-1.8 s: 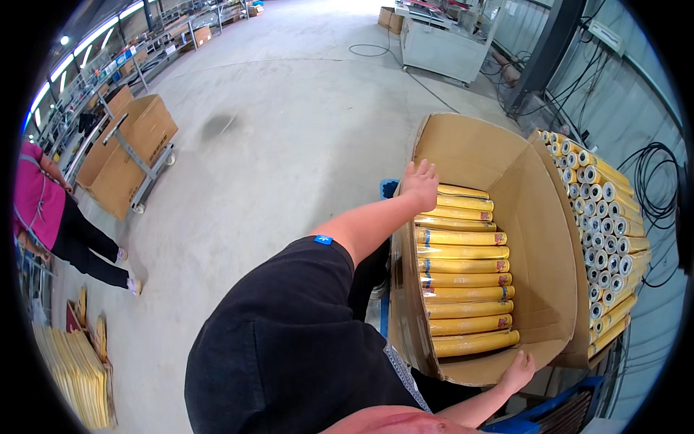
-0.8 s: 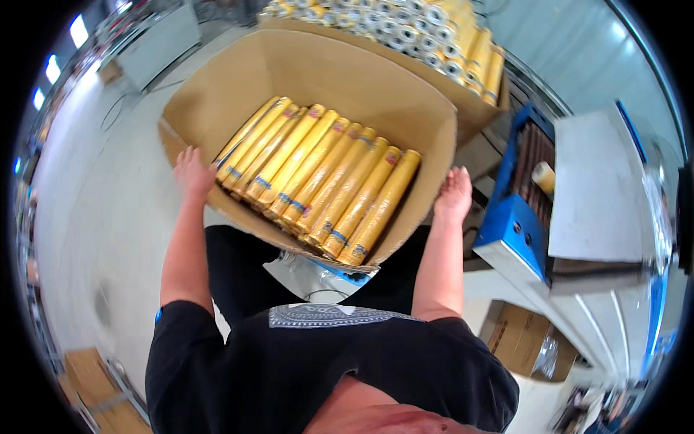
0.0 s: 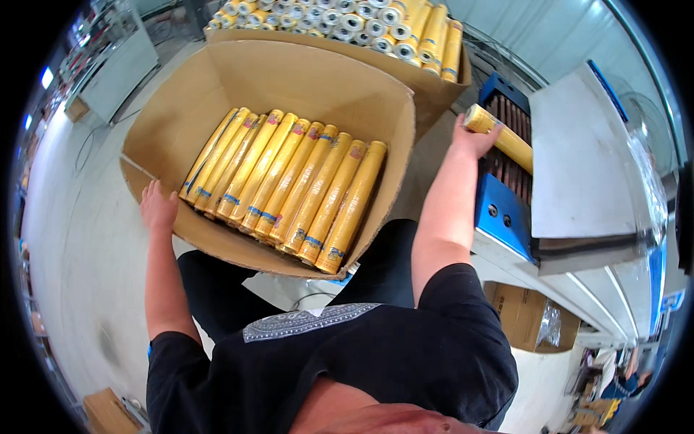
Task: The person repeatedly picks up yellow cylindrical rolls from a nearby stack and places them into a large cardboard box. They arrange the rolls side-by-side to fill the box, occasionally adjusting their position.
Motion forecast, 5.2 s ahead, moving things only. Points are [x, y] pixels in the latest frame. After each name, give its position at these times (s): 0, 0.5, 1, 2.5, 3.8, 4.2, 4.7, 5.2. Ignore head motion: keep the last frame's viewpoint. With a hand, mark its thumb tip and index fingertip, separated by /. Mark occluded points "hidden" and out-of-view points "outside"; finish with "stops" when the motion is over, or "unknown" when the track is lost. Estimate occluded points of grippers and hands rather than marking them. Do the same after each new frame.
yellow wrapped roll: [502, 138] [403, 126] [226, 120] [239, 158] stops
left hand: [171, 195]/[156, 181] [189, 175]/[174, 161] [236, 149]/[236, 131] [179, 178]/[170, 149] [89, 393]/[107, 430] unknown
right hand: [503, 128]/[492, 121] [384, 126]/[377, 116] [325, 189]/[339, 142] [386, 168]/[401, 151] [386, 164]/[395, 147] [390, 158]/[401, 142] [448, 164]/[435, 156] [448, 151]/[435, 139]

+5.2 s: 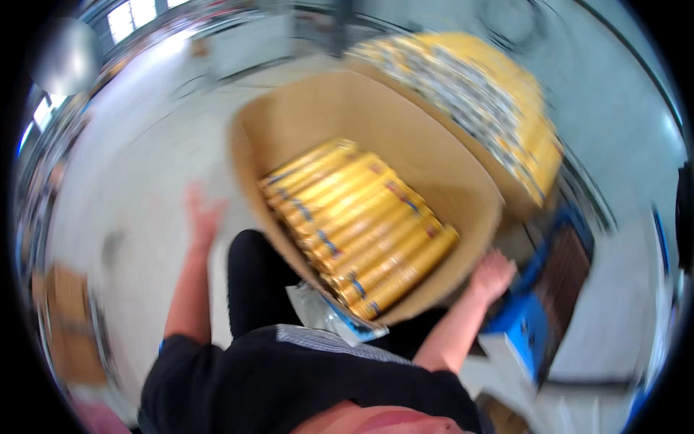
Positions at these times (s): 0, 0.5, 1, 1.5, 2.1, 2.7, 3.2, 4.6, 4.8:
yellow wrapped roll: hidden hidden hidden [551, 273] [551, 273] [462, 203] [328, 142] [324, 173] [324, 173]
left hand: [214, 207]/[192, 188] [292, 234]/[284, 206] [298, 231]/[293, 205] [289, 233]/[282, 209] [275, 230]/[274, 209] [424, 231]/[421, 180] [311, 164]/[309, 151] [293, 172]/[295, 169] [294, 156]/[299, 146]
right hand: [509, 261]/[503, 247] [461, 237]/[448, 231] [450, 231]/[440, 228] [465, 246]/[453, 240] [536, 261]/[531, 249] [410, 220]/[418, 206] [457, 263]/[488, 246] [452, 260]/[476, 247] [454, 259]/[477, 248]

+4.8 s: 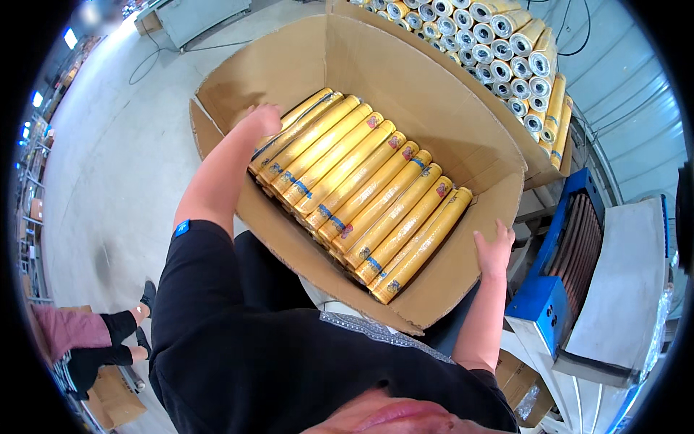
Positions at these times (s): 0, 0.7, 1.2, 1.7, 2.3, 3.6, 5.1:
yellow wrapped roll: hidden hidden hidden hidden [585, 284] [573, 245] [296, 129]
left hand: [275, 129]/[278, 115] [273, 181]/[274, 171] [274, 168]/[266, 138] [247, 144]/[225, 126] [241, 141]/[203, 137] [294, 148]/[281, 126] [284, 149]/[283, 136]
right hand: [477, 235]/[499, 221] [485, 228]/[502, 215] [486, 227]/[502, 214] [518, 240]/[513, 234] [489, 239]/[480, 235] [570, 223]/[567, 213] [484, 245]/[510, 231]

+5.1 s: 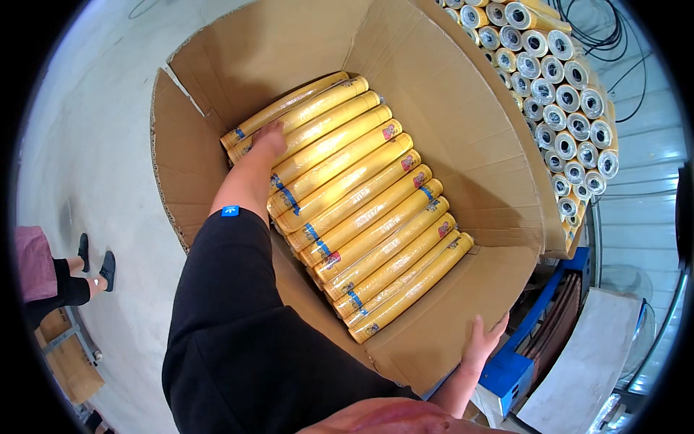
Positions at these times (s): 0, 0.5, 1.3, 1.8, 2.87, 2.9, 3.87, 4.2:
left hand: [277, 138]/[279, 121] [273, 116]/[277, 106] [274, 227]/[274, 214] [280, 214]/[279, 204] [260, 223]/[254, 214] stops
right hand: [479, 320]/[506, 310] [480, 307]/[504, 299] [480, 273]/[503, 264] [513, 330]/[509, 330] [506, 319]/[501, 300] [506, 319]/[501, 301] [508, 321]/[503, 302] [507, 322]/[504, 310]

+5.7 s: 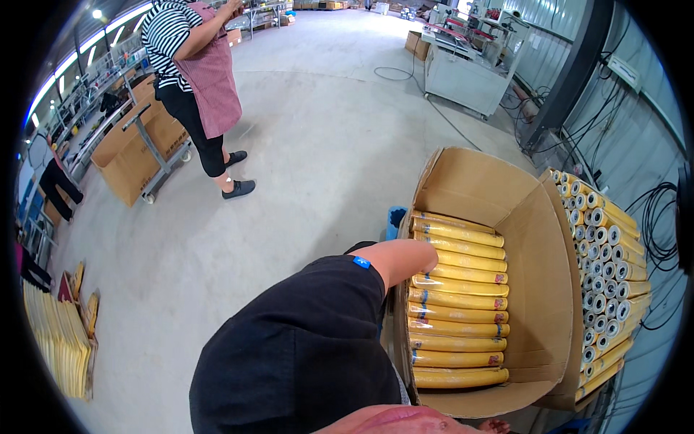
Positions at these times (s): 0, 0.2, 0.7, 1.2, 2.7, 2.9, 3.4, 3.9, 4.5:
yellow wrapped roll: hidden hidden hidden hidden [532, 230] [504, 207] [478, 228] stops
yellow wrapped roll: hidden hidden hidden hidden outside outside outside outside [507, 317]
left hand: [420, 268]/[418, 267] [422, 270]/[420, 268] [421, 271]/[420, 269] [424, 272]/[425, 270] [506, 255]/[514, 240] [477, 209]/[481, 199] [455, 250]/[462, 246] [470, 250]/[480, 243] [490, 326]/[507, 309]
right hand: [499, 427]/[504, 427] [496, 431]/[500, 433] outside/[512, 433] outside/[533, 430] [525, 367]/[554, 365] [510, 413]/[534, 418] outside outside/[557, 430] [503, 382]/[524, 385]

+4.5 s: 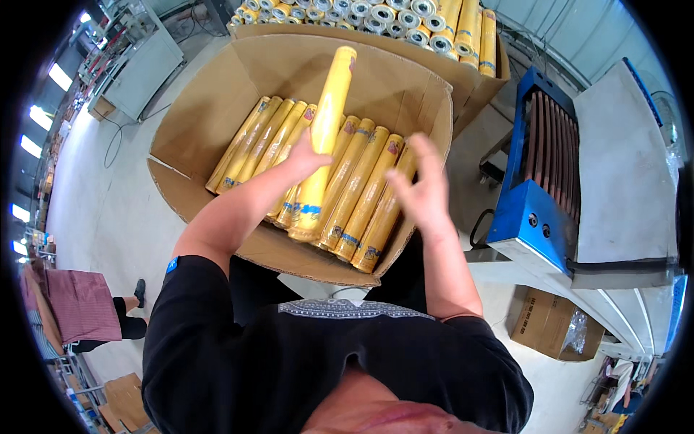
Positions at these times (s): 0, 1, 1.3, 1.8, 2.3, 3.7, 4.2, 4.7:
yellow wrapped roll: [324, 141] [372, 190] [372, 196] stops
yellow wrapped roll: hidden hidden hidden hidden hidden hidden [473, 144] [329, 158]
left hand: [333, 158]/[326, 130] [348, 200]/[354, 178] [239, 151]/[215, 123] [91, 272]/[75, 301] [99, 261]/[88, 269] [257, 208]/[235, 191] [355, 142]/[336, 97] [332, 180]/[321, 161]
right hand: [397, 174]/[418, 147] [447, 161]/[455, 149] [464, 163]/[464, 154] [481, 161]/[481, 160] [488, 165]/[487, 163] [553, 142]/[548, 125] [430, 141]/[426, 128] [456, 175]/[474, 162]

